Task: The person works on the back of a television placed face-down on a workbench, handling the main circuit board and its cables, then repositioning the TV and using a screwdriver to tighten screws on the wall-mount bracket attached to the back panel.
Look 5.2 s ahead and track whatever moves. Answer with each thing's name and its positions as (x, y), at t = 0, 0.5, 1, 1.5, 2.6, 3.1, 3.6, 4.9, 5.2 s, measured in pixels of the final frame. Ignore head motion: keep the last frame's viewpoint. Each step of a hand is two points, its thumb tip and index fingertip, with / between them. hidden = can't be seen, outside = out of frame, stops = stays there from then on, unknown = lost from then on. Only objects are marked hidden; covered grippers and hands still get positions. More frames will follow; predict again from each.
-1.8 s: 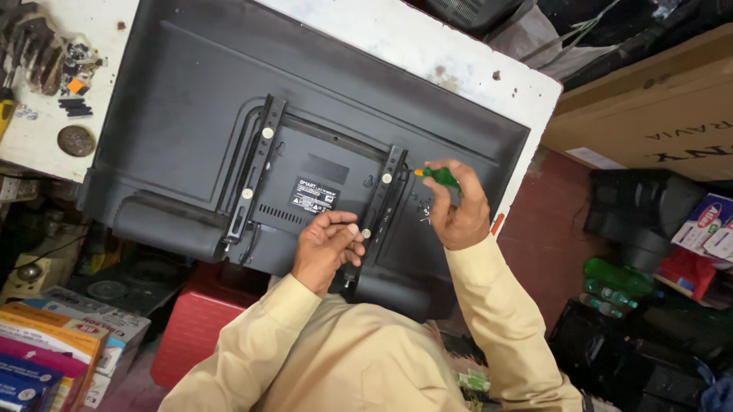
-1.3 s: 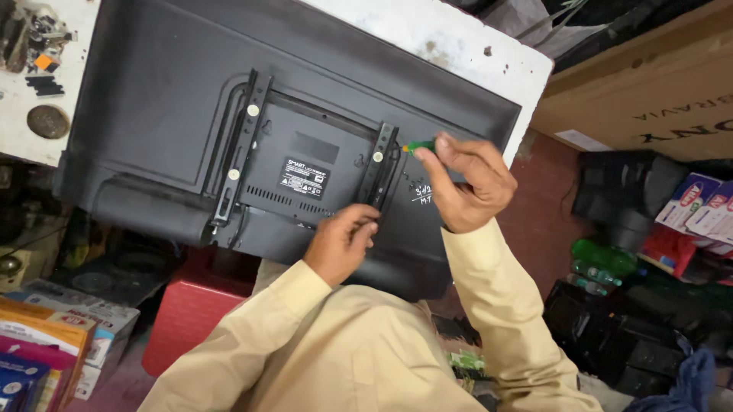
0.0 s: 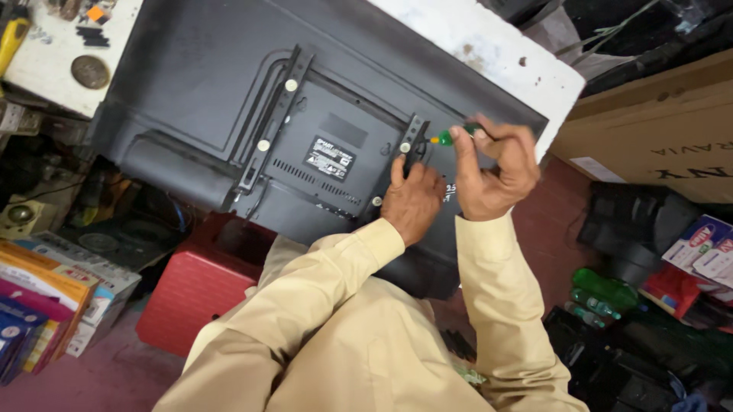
green-handled screwdriver: (444, 138) (447, 137) (445, 140) (441, 140) (450, 135) (448, 138) (452, 141) (483, 270) (488, 316)
left hand: (434, 197)/(436, 188) (352, 240)/(345, 233) (308, 228)/(314, 230) (325, 254)/(329, 250) (310, 243)/(314, 239) (304, 232)/(309, 228) (349, 251)/(354, 246) (378, 239)/(383, 233) (396, 265)/(400, 261)
right hand: (457, 127)/(478, 143) (460, 134)/(484, 148) (469, 121)/(487, 153) (458, 124)/(486, 151) (463, 126)/(486, 144) (467, 126)/(481, 150) (464, 126)/(478, 134) (505, 276)/(553, 277) (507, 325)/(549, 331)

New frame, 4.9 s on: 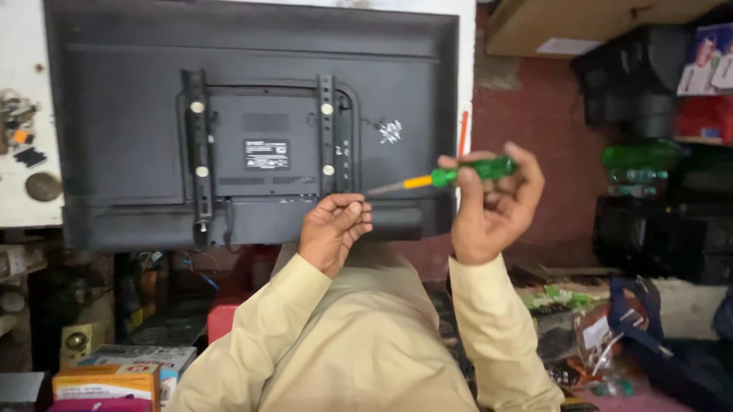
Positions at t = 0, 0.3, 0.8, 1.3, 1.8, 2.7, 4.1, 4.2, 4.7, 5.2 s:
green-handled screwdriver: (441, 177) (474, 219) (499, 263) (501, 256) (463, 218) (447, 212) (447, 209) (443, 205) stops
left hand: (355, 206)/(358, 199) (385, 222)/(387, 217) (417, 241)/(420, 238) (421, 243)/(426, 236) (397, 252)/(397, 242) (368, 237)/(367, 230) (397, 198)/(393, 192) (391, 229)/(388, 225) (382, 264)/(382, 261) (379, 252)/(382, 245)
right hand: (464, 172)/(507, 148) (496, 218)/(537, 203) (517, 272)/(556, 267) (514, 263)/(560, 251) (471, 223)/(494, 218) (454, 215)/(476, 207) (448, 207)/(480, 221) (446, 214)/(472, 221) (451, 203)/(473, 219) (451, 208)/(473, 215)

